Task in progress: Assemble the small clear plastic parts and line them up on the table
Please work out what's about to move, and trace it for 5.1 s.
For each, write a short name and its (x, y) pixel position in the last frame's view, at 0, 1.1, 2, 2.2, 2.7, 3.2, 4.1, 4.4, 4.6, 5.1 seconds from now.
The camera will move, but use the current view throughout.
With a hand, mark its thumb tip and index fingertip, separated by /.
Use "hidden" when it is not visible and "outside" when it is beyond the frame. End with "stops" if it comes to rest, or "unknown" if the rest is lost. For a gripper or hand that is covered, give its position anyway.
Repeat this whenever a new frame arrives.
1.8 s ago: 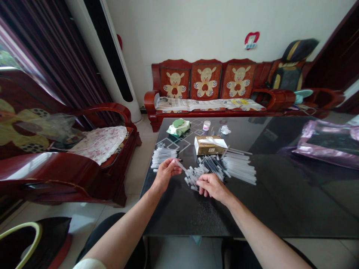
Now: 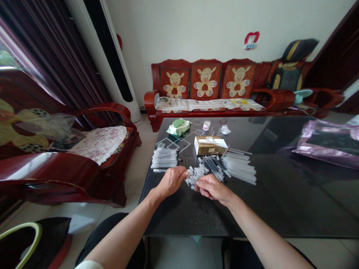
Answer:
clear plastic pen barrel: (199, 187) (240, 163) hidden hidden hidden hidden hidden hidden hidden hidden
clear plastic pen barrel: (162, 170) (162, 170) (162, 170) (162, 170) (162, 170) (171, 171) (182, 172) (185, 163) (179, 167) (177, 167)
left hand: (188, 172)/(187, 179) (186, 172)/(186, 176) (187, 173)/(187, 177) (189, 175)/(189, 178) (188, 177)/(190, 178) (167, 170)/(171, 170) (189, 178)/(190, 180) (180, 166)/(180, 165) (185, 167)/(187, 170) (185, 167)/(187, 172)
right hand: (196, 182)/(197, 191) (236, 163)/(233, 161) (234, 162)/(230, 158) (213, 169)/(208, 166) (202, 178)/(202, 183) (201, 176)/(202, 180) (198, 177)/(198, 187) (202, 174)/(200, 181) (198, 176)/(197, 183) (196, 176)/(194, 186)

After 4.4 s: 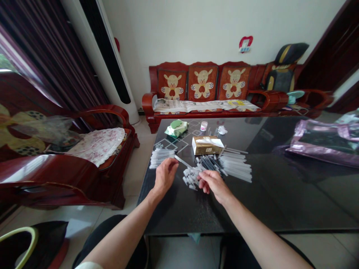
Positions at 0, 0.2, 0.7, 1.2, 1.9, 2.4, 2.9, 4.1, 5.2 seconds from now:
clear plastic pen barrel: (183, 162) (177, 166) (175, 166) stops
left hand: (178, 165)/(179, 165) (182, 166)/(185, 170) (183, 166)/(185, 171) (183, 166)/(185, 171) (183, 166)/(185, 171) (183, 166)/(185, 171) (183, 166)/(185, 171) (180, 164)/(181, 168) (182, 165)/(184, 170)
right hand: (199, 172)/(198, 180) (196, 175)/(195, 182) (194, 174)/(192, 185) (193, 177)/(193, 184) (192, 180)/(194, 183) (192, 180)/(194, 183) (193, 177)/(193, 183) (197, 175)/(198, 180) (201, 176)/(202, 185)

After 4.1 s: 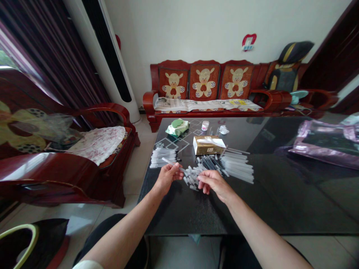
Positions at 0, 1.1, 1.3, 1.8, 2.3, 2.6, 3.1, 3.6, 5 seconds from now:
clear plastic pen barrel: (173, 165) (175, 166) (176, 168) (163, 161) (178, 167) (185, 171) (201, 190) (199, 187) (196, 182)
thin black pen refill: hidden hidden hidden (214, 172) (202, 172) (193, 181) hidden hidden hidden
left hand: (180, 164)/(182, 168) (183, 165)/(184, 170) (185, 167)/(186, 172) (171, 157)/(172, 161) (186, 169)/(188, 172) (189, 171)/(190, 171) (191, 174)/(191, 176) (190, 173)/(186, 184) (187, 175)/(185, 188)
right hand: (198, 176)/(199, 181) (202, 176)/(203, 185) (195, 184)/(197, 189) (217, 175)/(217, 181) (204, 173)/(205, 181) (194, 184)/(196, 190) (193, 183)/(191, 190) (194, 182)/(194, 191) (195, 184)/(195, 186)

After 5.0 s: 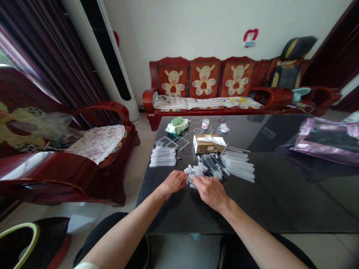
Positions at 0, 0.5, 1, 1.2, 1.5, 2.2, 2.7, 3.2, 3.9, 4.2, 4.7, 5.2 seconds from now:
clear plastic pen barrel: (196, 181) (197, 187) (195, 182) (196, 182) (196, 182) (200, 189) (197, 181) (218, 172) (244, 160) (242, 159) hidden hidden
left hand: (187, 173)/(185, 187) (191, 178)/(187, 186) (189, 175)/(185, 188) (190, 180)/(191, 182) (190, 176)/(183, 187) (192, 181)/(191, 184) (189, 171)/(182, 181) (181, 166)/(181, 175) (185, 171)/(183, 181) stops
right hand: (195, 183)/(195, 185) (194, 183)/(195, 193) (195, 183)/(197, 189) (194, 184)/(197, 193) (193, 184)/(197, 193) (195, 182)/(195, 193) (197, 181)/(198, 187) (213, 171)/(209, 168) (235, 161)/(232, 160) (236, 161)/(232, 159) (234, 169)/(235, 160) (231, 168)/(234, 158)

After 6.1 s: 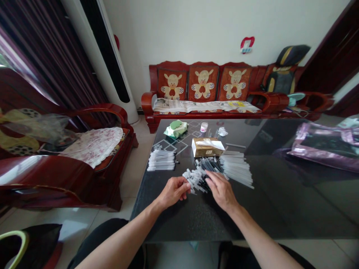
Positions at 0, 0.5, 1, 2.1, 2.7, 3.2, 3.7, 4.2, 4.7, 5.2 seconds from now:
clear plastic pen barrel: (160, 169) (160, 169) (160, 169) (175, 174) (178, 165) (172, 171) stops
left hand: (191, 184)/(190, 191) (193, 185)/(191, 194) (184, 185)/(186, 185) (180, 179)/(180, 179) (176, 169)/(176, 169) (177, 168)/(180, 173) stops
right hand: (209, 179)/(205, 171) (195, 189)/(194, 197) (201, 175)/(201, 175) (198, 178)/(197, 187) (196, 178)/(195, 186) (192, 179)/(189, 190) (190, 181)/(188, 190) (189, 185)/(191, 190) (191, 178)/(188, 190) (190, 181)/(190, 188)

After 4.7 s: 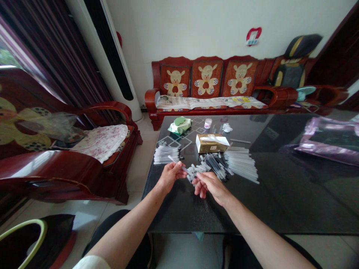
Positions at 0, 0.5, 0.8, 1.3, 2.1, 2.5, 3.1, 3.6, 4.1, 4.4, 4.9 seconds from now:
thin black pen refill: hidden hidden hidden hidden hidden hidden hidden hidden (215, 172) (210, 168) (199, 179)
right hand: (197, 172)/(194, 183) (195, 175)/(195, 182) (194, 178)/(196, 181) (195, 175)/(195, 182) (196, 172)/(194, 182) (196, 174)/(194, 182) (196, 179)/(196, 183) (210, 173)/(210, 178) (217, 176)/(216, 177) (212, 172)/(211, 176) (203, 184)/(203, 187)

